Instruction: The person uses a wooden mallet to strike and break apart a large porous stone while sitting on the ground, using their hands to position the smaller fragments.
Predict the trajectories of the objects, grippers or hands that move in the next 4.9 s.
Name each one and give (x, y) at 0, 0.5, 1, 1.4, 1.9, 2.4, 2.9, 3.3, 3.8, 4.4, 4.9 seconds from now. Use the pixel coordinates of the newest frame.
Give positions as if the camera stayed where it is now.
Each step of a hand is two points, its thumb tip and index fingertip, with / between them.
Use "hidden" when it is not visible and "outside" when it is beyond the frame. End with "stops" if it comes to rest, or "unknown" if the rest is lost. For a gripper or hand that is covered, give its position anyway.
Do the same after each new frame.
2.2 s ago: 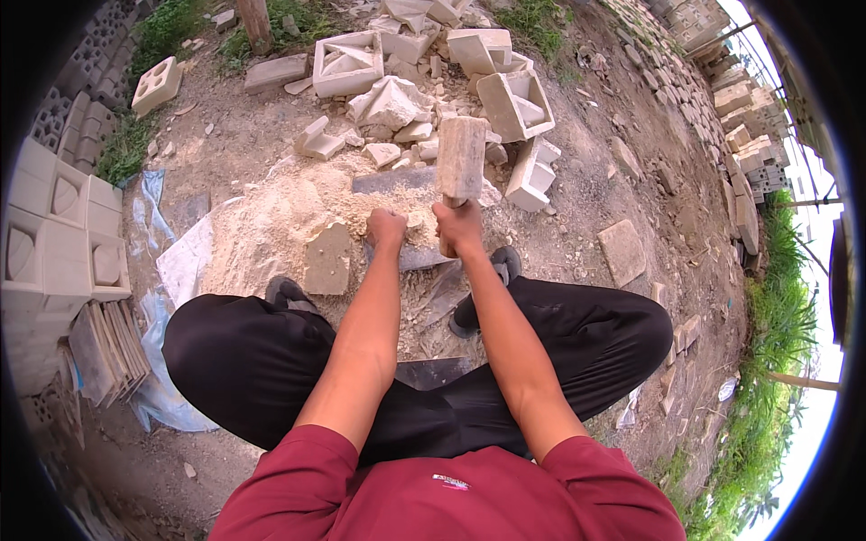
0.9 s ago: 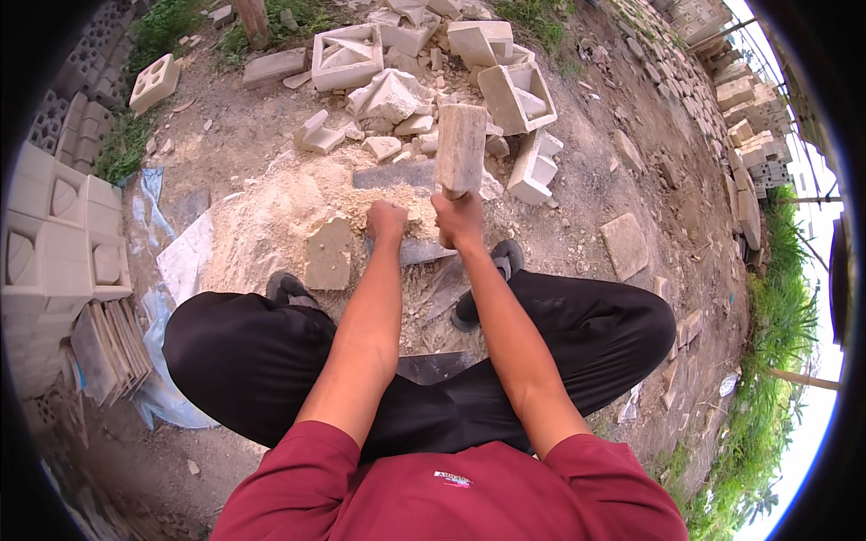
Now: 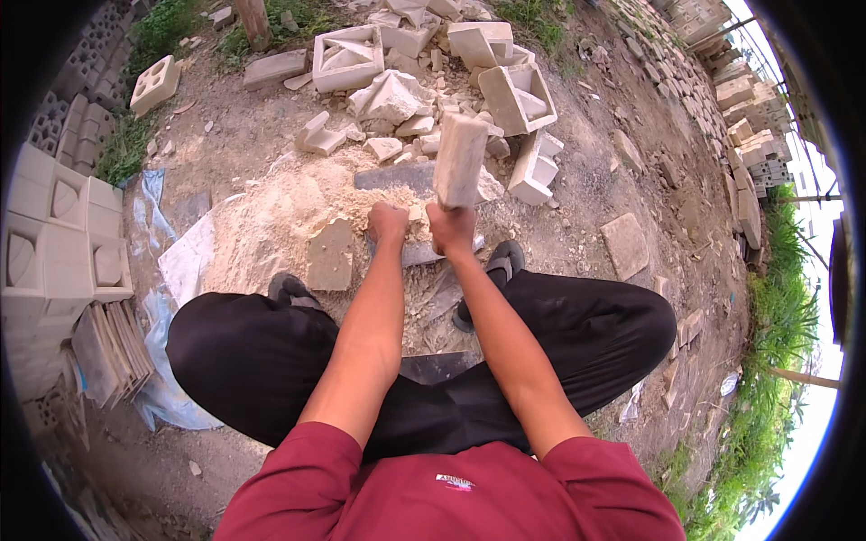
wooden mallet: (459, 162) (465, 187) (460, 193) (467, 195) (467, 195) (468, 151) (453, 157) (447, 171) (450, 159) (448, 171) (448, 182)
left hand: (406, 211)/(396, 213) (416, 221)/(399, 206) (396, 196)/(390, 197) (411, 198)/(408, 192) (408, 208)/(400, 198) (403, 220)/(389, 220) (401, 216)/(390, 218) (404, 214)/(392, 217) (395, 218)/(383, 221) (401, 214)/(395, 220) (409, 213)/(406, 220)
right hand: (432, 209)/(442, 212) (446, 223)/(449, 232) (440, 230)/(442, 236) (446, 230)/(448, 237) (446, 232)/(447, 237) (444, 198)/(449, 206) (436, 211)/(441, 214) (438, 222)/(442, 227) (429, 210)/(432, 216) (426, 213)/(434, 215) (434, 229)/(439, 235)

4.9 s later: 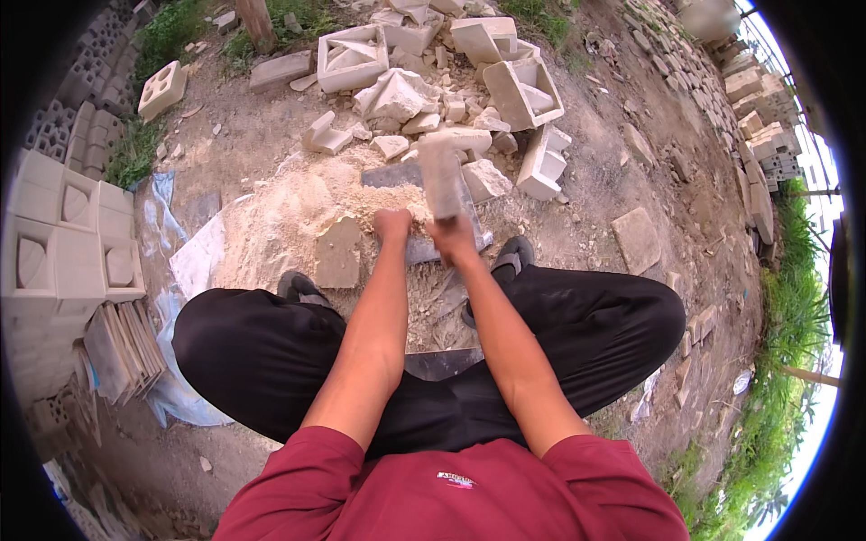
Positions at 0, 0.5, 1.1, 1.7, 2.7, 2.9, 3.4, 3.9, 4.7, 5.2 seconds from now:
wooden mallet: (441, 181) (444, 191) (428, 189) (422, 192) (444, 153) (435, 198) (424, 191) (418, 185) (434, 176) (414, 194)
left hand: (405, 213)/(403, 221) (411, 210)/(406, 218) (392, 217)/(384, 224) (398, 213)/(393, 206) (398, 214)/(389, 217) (405, 212)/(398, 216) (397, 209)/(395, 212) (390, 209)/(389, 213) (404, 213)/(398, 208) (403, 212)/(400, 213)
right hand: (430, 228)/(435, 234) (435, 231)/(441, 238) (419, 227)/(424, 233) (417, 234)/(427, 241) (419, 205)/(424, 213) (430, 239)/(436, 245) (426, 235)/(438, 240) (419, 229)/(432, 227) (430, 222)/(436, 227) (417, 240)/(428, 238)

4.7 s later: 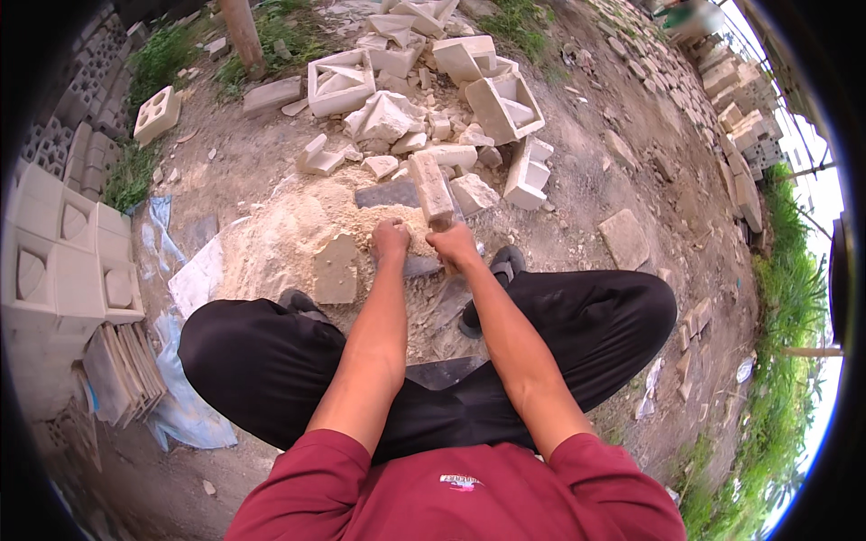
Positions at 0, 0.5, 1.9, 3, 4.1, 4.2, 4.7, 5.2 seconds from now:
wooden mallet: (433, 191) (414, 208) (437, 215) (442, 190) (444, 201) (447, 200) (432, 214) (430, 214)
right hand: (431, 235)/(436, 240) (419, 252)/(429, 251) (436, 258)/(442, 258) (435, 237)/(439, 242) (430, 239)/(435, 245) (431, 238)/(438, 244) (426, 256)/(432, 259) (423, 252)/(426, 257)

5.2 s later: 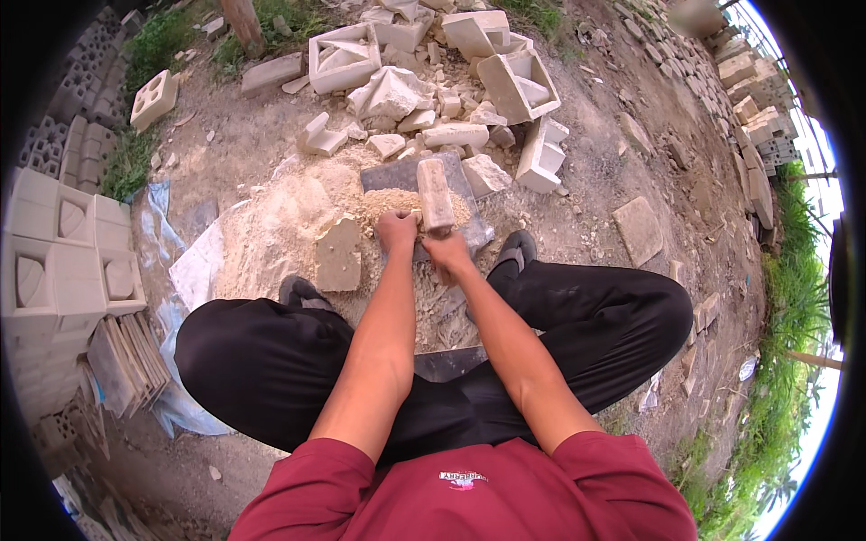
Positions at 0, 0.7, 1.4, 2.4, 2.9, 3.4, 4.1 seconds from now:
wooden mallet: (436, 197) (436, 190) (433, 176) (430, 167) (426, 169) (474, 183) (464, 179)
left hand: (414, 214)/(410, 215) (421, 221)/(408, 211) (408, 211)/(395, 206) (375, 201)/(364, 200) (382, 199)/(370, 198) (387, 200)/(376, 196) (332, 179)/(321, 182)
right hand: (428, 237)/(432, 242) (427, 233)/(437, 235) (426, 220)/(434, 229) (424, 217)/(429, 224) (420, 216)/(427, 225) (460, 224)/(466, 232) (446, 218)/(457, 220)

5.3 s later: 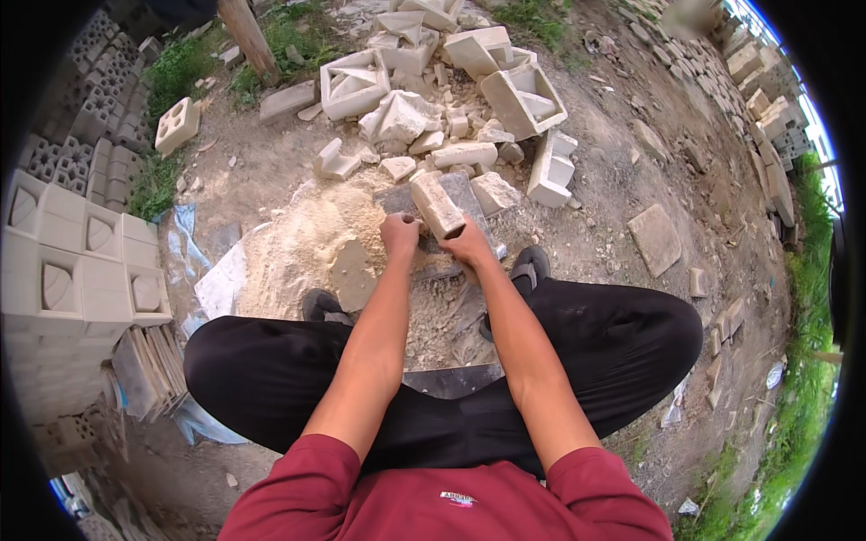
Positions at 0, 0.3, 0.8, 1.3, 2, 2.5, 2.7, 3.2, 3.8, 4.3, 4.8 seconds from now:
wooden mallet: (437, 206) (445, 188) (449, 189) (441, 204) (453, 206) (457, 205) (453, 206) (455, 205) (456, 198) (442, 206) (444, 206)
small pale stone fragment: (410, 219) (428, 230) (432, 229) (425, 226) (419, 222) (431, 226) (416, 221) (429, 220) (433, 229) (423, 235) (425, 234)
left hand: (418, 220)/(413, 218) (427, 225)/(420, 222) (428, 225)/(424, 225) (427, 225)/(423, 224) (428, 225)/(422, 221) (442, 235)/(432, 223) (423, 222)/(416, 219) (436, 225)/(427, 216) (434, 231)/(435, 227) (425, 235)/(426, 233) (425, 234)/(426, 231)
right hand: (439, 242)/(460, 215) (435, 229)/(455, 206) (441, 226)/(456, 203) (440, 240)/(454, 219) (447, 242)/(459, 230) (448, 243)/(462, 229) (445, 245)/(459, 230) (446, 243)/(457, 233) (450, 236)/(463, 222) (437, 241)/(452, 230) (439, 243)/(450, 230)

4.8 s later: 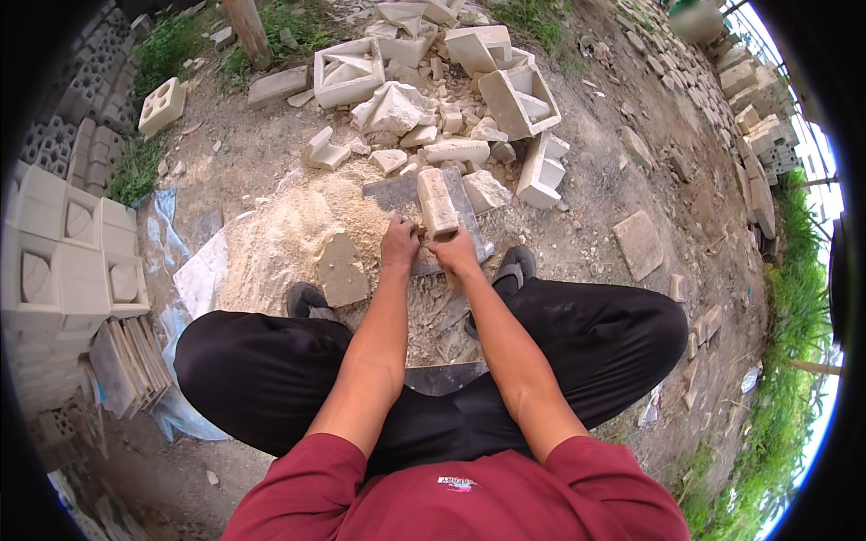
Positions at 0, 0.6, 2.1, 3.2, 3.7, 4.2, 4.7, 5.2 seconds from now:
wooden mallet: (437, 204) (454, 185) (451, 204) (437, 170) (439, 167) (469, 203) (448, 196) (447, 202)
small pale stone fragment: (415, 231) (411, 222) (415, 216) (369, 215) (381, 209) (356, 214) (373, 213) (410, 217)
left hand: (416, 231)/(417, 228) (419, 223)/(409, 220) (422, 220)/(407, 210) (379, 205)/(372, 211) (393, 196)/(385, 201) (367, 203)/(360, 209) (388, 205)/(381, 210) (419, 218)/(408, 219)
right hand: (431, 241)/(442, 228) (443, 223)/(456, 215) (438, 243)/(447, 235) (421, 215)/(431, 209) (426, 216)/(437, 204) (457, 241)/(478, 220) (445, 238)/(457, 220) (436, 241)/(448, 225)

